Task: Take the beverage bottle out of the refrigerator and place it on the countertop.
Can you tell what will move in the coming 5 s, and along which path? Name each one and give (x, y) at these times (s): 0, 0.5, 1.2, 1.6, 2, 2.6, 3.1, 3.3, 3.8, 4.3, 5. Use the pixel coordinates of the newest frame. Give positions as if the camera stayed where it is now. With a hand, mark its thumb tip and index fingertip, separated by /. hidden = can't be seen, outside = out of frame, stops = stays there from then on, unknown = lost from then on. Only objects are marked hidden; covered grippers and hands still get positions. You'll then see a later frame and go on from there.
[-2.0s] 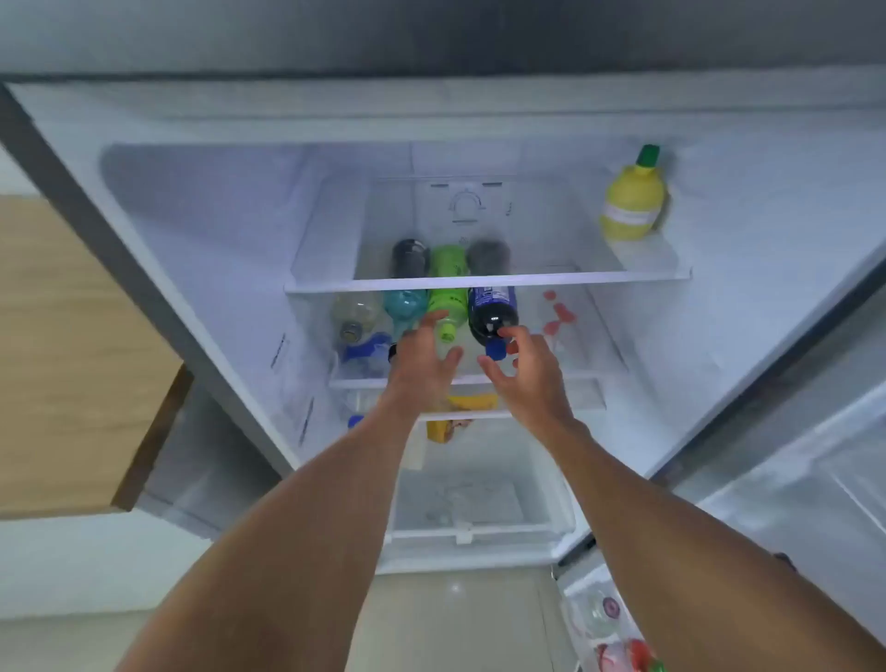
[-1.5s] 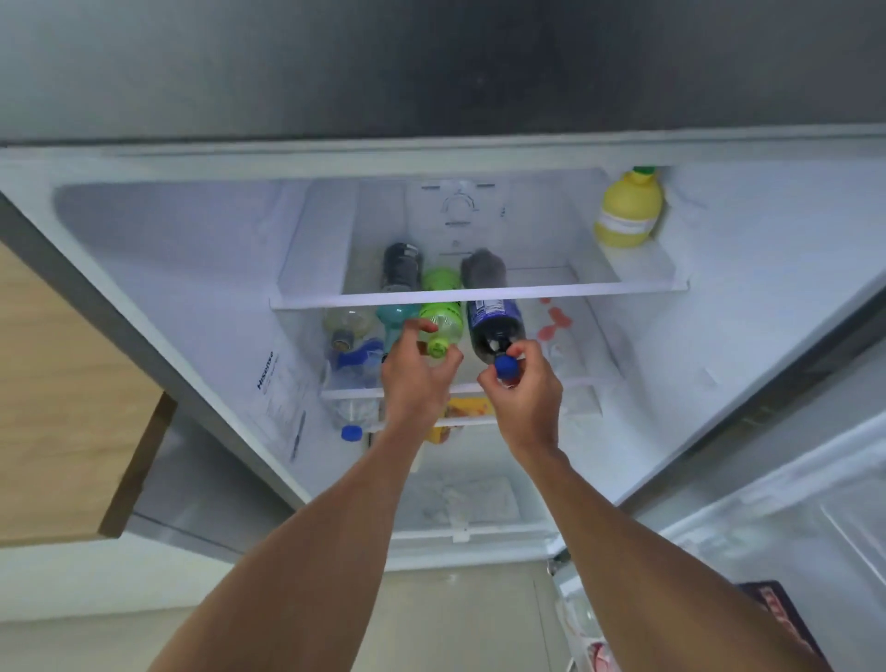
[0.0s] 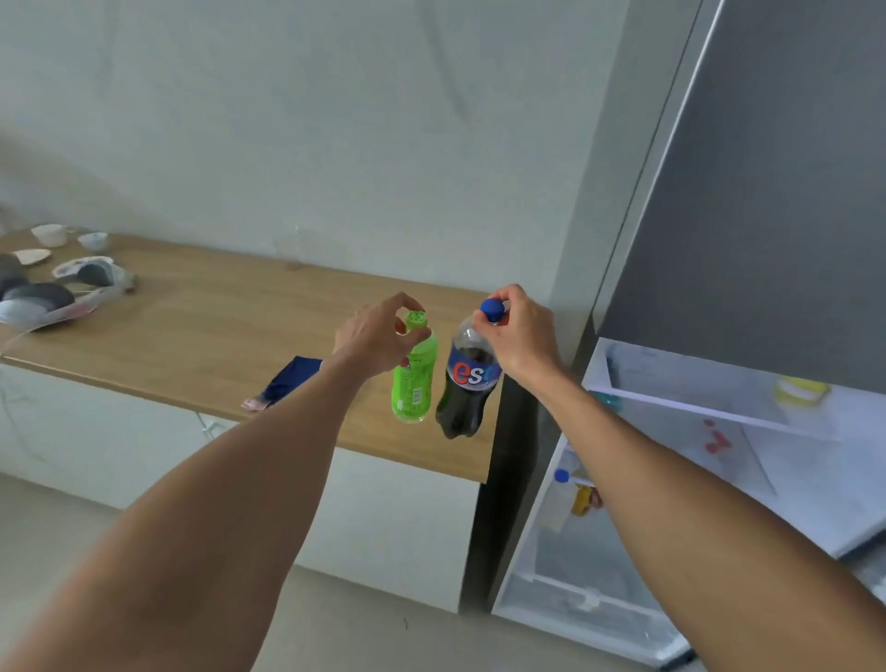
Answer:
green plastic bottle: (413, 371) (412, 351) stops
cola bottle with blue cap: (471, 376) (451, 343) (449, 335) stops
clear bottle of pale yellow drink: (561, 395) (561, 395) (561, 395) (561, 395) (561, 395) (580, 407) (613, 430) (590, 460) (431, 426) (395, 381) (381, 372)
blue drink bottle with black cap and label: (605, 395) (605, 395) (605, 395) (605, 395) (605, 395) (623, 403) (659, 441) (649, 481) (510, 427) (445, 379) (426, 379)
left hand: (432, 327)/(422, 312) (425, 311)/(414, 298) (477, 399)/(463, 383) (623, 436)/(600, 419) (593, 415)/(584, 404) (602, 418)/(592, 407) (630, 412)/(616, 398) (605, 424)/(588, 408) (447, 377)/(437, 355) (404, 329)/(396, 314) (322, 357)/(310, 318)
right hand: (478, 312)/(492, 304) (444, 283)/(457, 281) (537, 407)/(542, 404) (638, 445)/(648, 440) (607, 440)/(608, 420) (639, 437)/(652, 426) (684, 420)/(698, 407) (675, 432)/(686, 417) (531, 366)/(543, 345) (436, 312)/(449, 298) (387, 328)/(389, 310)

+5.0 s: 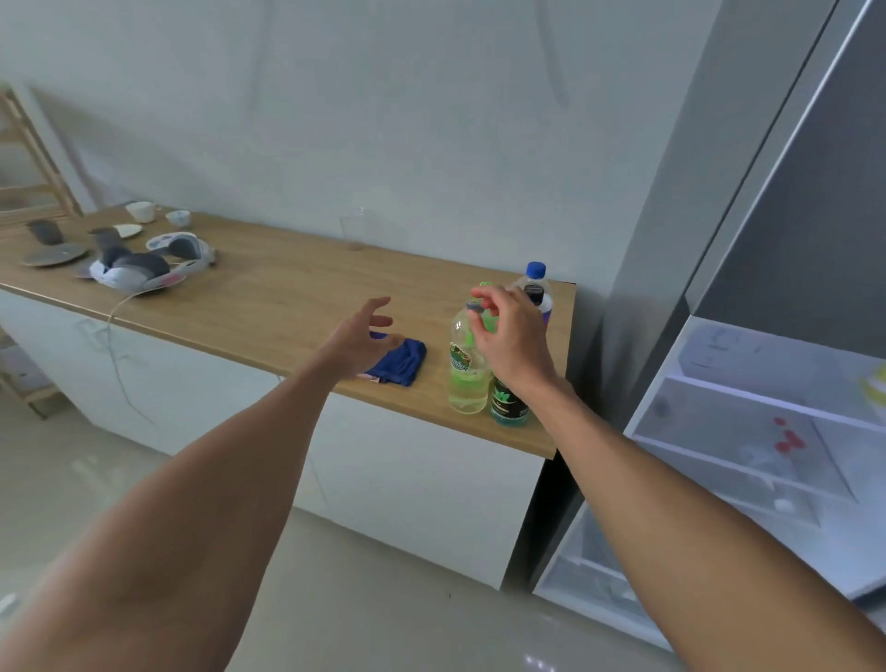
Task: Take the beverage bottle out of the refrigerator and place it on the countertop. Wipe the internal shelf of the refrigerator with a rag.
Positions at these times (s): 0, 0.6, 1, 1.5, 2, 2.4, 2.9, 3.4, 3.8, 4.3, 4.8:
dark blue rag: (397, 360) (397, 360) (378, 368) (362, 397) (541, 480) (715, 474) (718, 438) (768, 440) (761, 436) (768, 424) (743, 420)
left hand: (401, 337)/(388, 299) (349, 359)/(338, 335) (355, 362)/(364, 352) (345, 381)/(355, 370) (532, 470)/(544, 452) (714, 464)/(717, 448) (700, 422)/(702, 414) (694, 429)/(689, 408) (693, 427)/(692, 406) stops
right hand: (472, 312)/(474, 294) (390, 365)/(404, 351) (383, 365)/(391, 356) (376, 391)/(383, 377) (579, 492)/(585, 466) (771, 490)/(768, 467) (759, 444)/(761, 434) (753, 433)/(772, 423) (730, 414)/(762, 412) (747, 415)/(760, 405) (726, 426)/(723, 410)

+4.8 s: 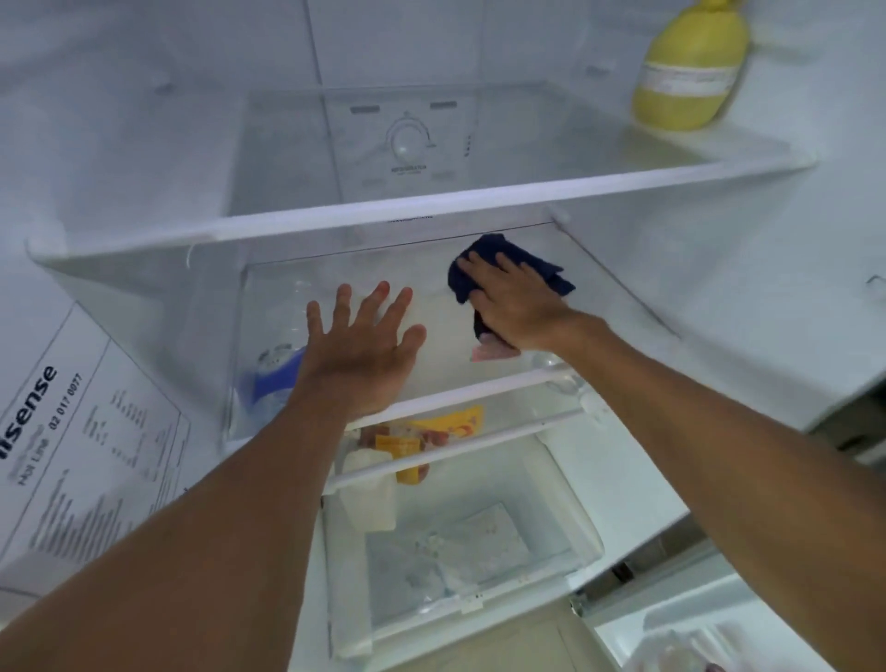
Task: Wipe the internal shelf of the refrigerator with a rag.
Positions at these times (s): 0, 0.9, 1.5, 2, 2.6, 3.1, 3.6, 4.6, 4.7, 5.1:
dark blue rag: (504, 280) (478, 267) (493, 261) (470, 308) (426, 309) (409, 328) (595, 334) (492, 326) (531, 292) (515, 344)
left hand: (415, 326)/(405, 286) (401, 323)/(398, 283) (400, 321)/(392, 281) (366, 315)/(357, 301) (333, 325)/(327, 290) (323, 323)/(319, 287) (342, 317)/(338, 284) (333, 317)/(324, 285) stops
right hand: (479, 304)/(468, 278) (436, 290)/(452, 274) (469, 287)/(472, 268) (457, 315)/(449, 277) (410, 323)/(399, 290) (390, 337)/(391, 294) (569, 350)/(563, 342) (477, 340)/(461, 296) (504, 289)/(505, 259) (491, 370)/(477, 338)

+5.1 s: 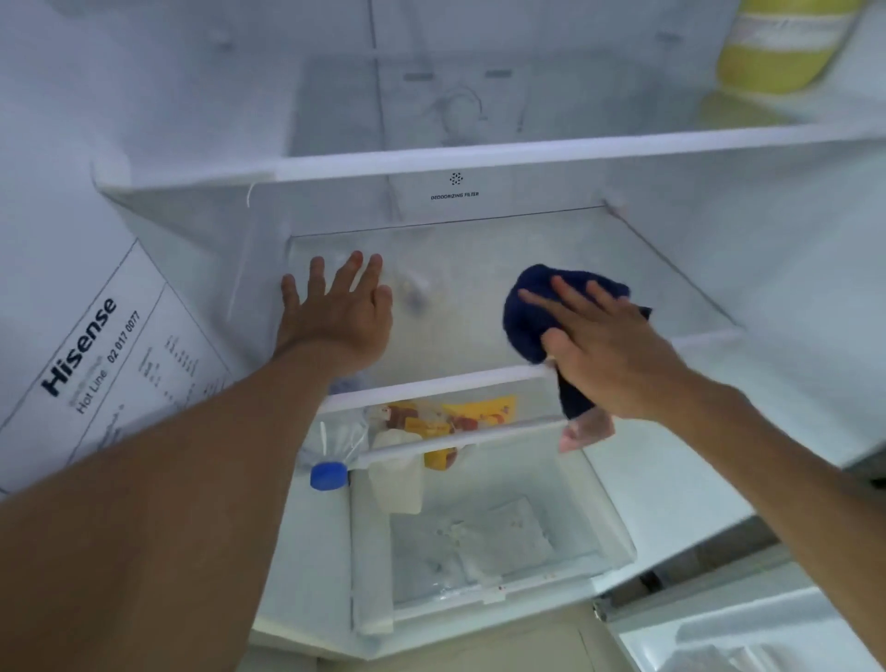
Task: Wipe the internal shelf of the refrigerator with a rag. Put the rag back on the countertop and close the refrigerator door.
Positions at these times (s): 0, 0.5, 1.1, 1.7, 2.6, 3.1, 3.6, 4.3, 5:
dark blue rag: (565, 321) (517, 302) (464, 296) (475, 336) hidden outside outside outside outside
left hand: (379, 287)/(373, 255) (374, 283)/(366, 249) (395, 274)/(385, 271) (453, 286)/(466, 247) unknown
right hand: (539, 346)/(523, 314) (505, 310)/(494, 271) (492, 239)/(497, 236) (534, 283)/(516, 262) unknown

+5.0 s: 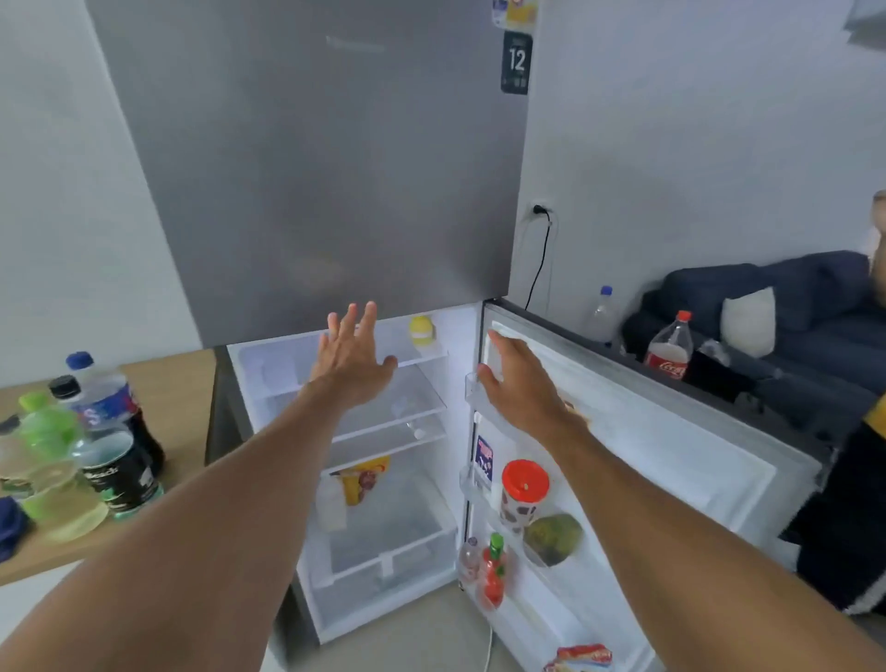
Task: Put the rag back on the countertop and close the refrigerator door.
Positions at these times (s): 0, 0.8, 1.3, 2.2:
lower refrigerator door: (616, 492) (593, 437) (503, 444) (405, 444)
left hand: (391, 355)/(366, 301) (426, 299)/(412, 247) (363, 295)/(344, 240) (329, 320)/(307, 278)
right hand: (485, 367)/(496, 336) (541, 319)/(539, 316) (516, 338)/(514, 321) (405, 359)/(416, 322)

